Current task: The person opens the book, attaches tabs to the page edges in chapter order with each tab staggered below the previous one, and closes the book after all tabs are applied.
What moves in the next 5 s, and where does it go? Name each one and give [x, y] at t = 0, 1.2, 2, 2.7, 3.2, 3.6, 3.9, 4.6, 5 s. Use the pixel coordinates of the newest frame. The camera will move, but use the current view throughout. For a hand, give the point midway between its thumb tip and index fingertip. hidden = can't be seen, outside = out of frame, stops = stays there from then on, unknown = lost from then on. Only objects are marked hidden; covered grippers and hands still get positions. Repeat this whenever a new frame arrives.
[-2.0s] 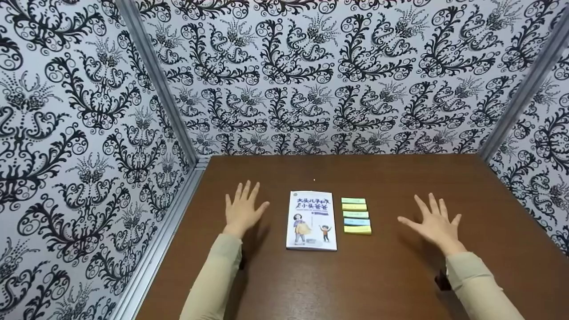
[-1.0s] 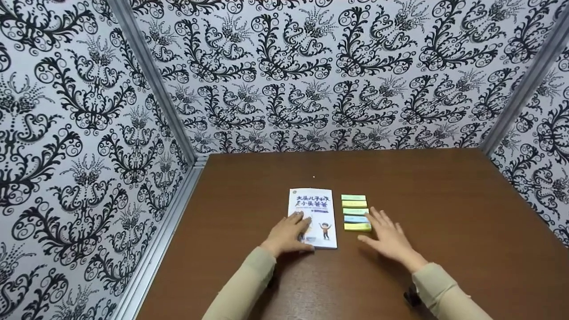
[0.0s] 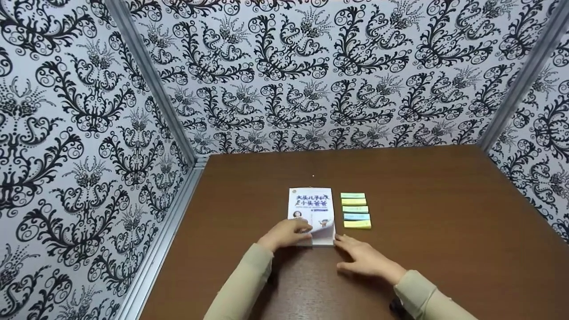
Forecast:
white illustrated children's book: [311, 216] [292, 214] [291, 214] [290, 215] [291, 215] [291, 213] stops
left hand: [314, 235] [291, 222] [306, 230] [300, 230] [289, 218] [288, 225] [304, 229] [285, 218] [275, 220]
right hand: [338, 256] [334, 258] [329, 258] stops

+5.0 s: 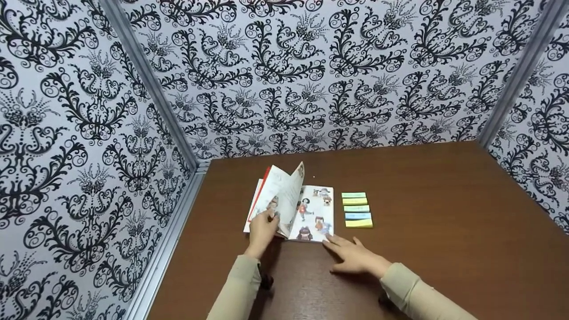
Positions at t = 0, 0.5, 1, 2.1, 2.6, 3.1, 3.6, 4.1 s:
left hand: [277, 222] [273, 224] [263, 219] [272, 220] [262, 228] [262, 233] [300, 224] [294, 225]

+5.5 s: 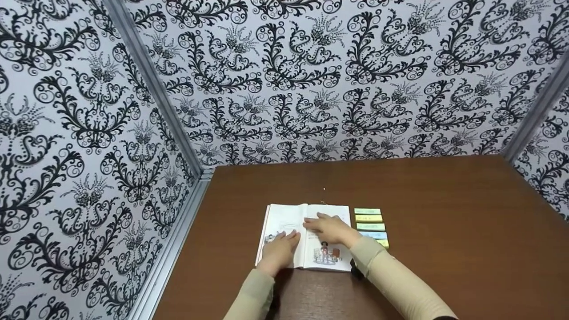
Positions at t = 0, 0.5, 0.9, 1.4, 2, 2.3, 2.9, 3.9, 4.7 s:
light green sticky tab pad: [367, 212] [367, 212] [367, 212] [367, 212] [367, 212] [367, 212] [367, 212] [367, 212] [383, 211]
left hand: [298, 244] [296, 245] [299, 244] [297, 245] [298, 243] [299, 244] [305, 246] [305, 246] [310, 246]
right hand: [312, 231] [309, 224] [308, 221] [307, 224] [308, 248] [307, 263] [329, 248] [376, 216] [392, 219]

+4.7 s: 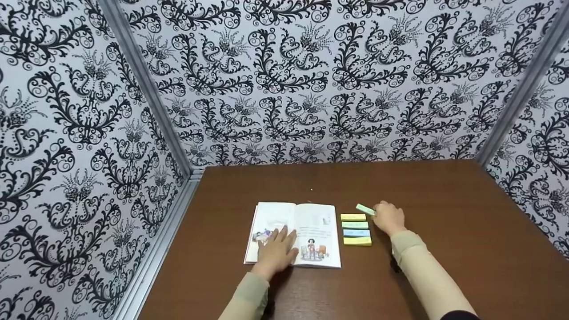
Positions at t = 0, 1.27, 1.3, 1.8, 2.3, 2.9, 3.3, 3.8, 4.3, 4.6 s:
light green sticky tab pad: [366, 210] [373, 219] [372, 219] [351, 221] [339, 225] stops
left hand: [297, 243] [320, 237] [321, 236] [332, 229] stops
right hand: [375, 217] [383, 224] [381, 224] [361, 226] [354, 229] [352, 231] [349, 231] [349, 229] [351, 228] [353, 224]

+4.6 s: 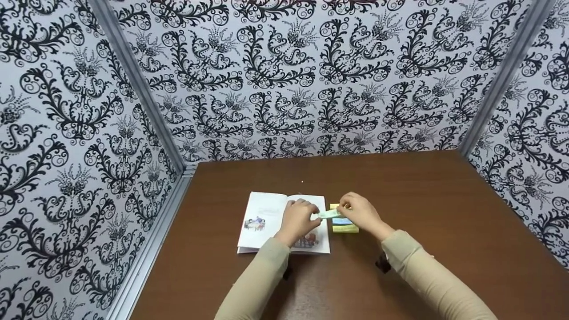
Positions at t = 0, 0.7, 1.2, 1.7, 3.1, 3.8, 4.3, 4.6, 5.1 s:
light green sticky tab pad: [326, 215] [325, 216] [324, 217] [324, 217] [348, 245] stops
single light green sticky tab: hidden hidden [331, 214] [331, 214] [341, 202] [334, 198] [329, 199] stops
left hand: [320, 219] [319, 221] [319, 221] [320, 222] [335, 250] [323, 220] [323, 210] stops
right hand: [340, 212] [337, 214] [333, 216] [331, 217] [353, 203] [344, 197] [337, 198] stops

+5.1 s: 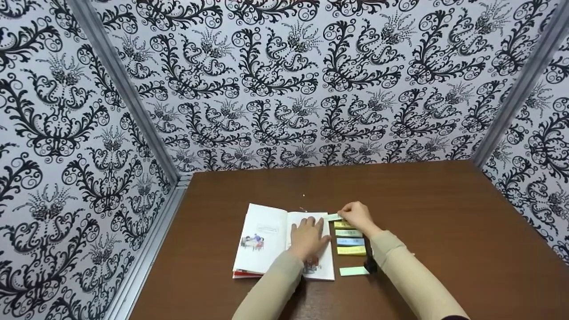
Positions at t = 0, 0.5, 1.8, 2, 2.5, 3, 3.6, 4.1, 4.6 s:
left hand: [328, 229] [327, 231] [331, 229] [333, 226] [331, 229] [325, 234] [314, 269] [308, 280] [312, 254]
right hand: [341, 217] [341, 217] [327, 289] [327, 288] [328, 289] [330, 291] [328, 294] [340, 269] [340, 276]

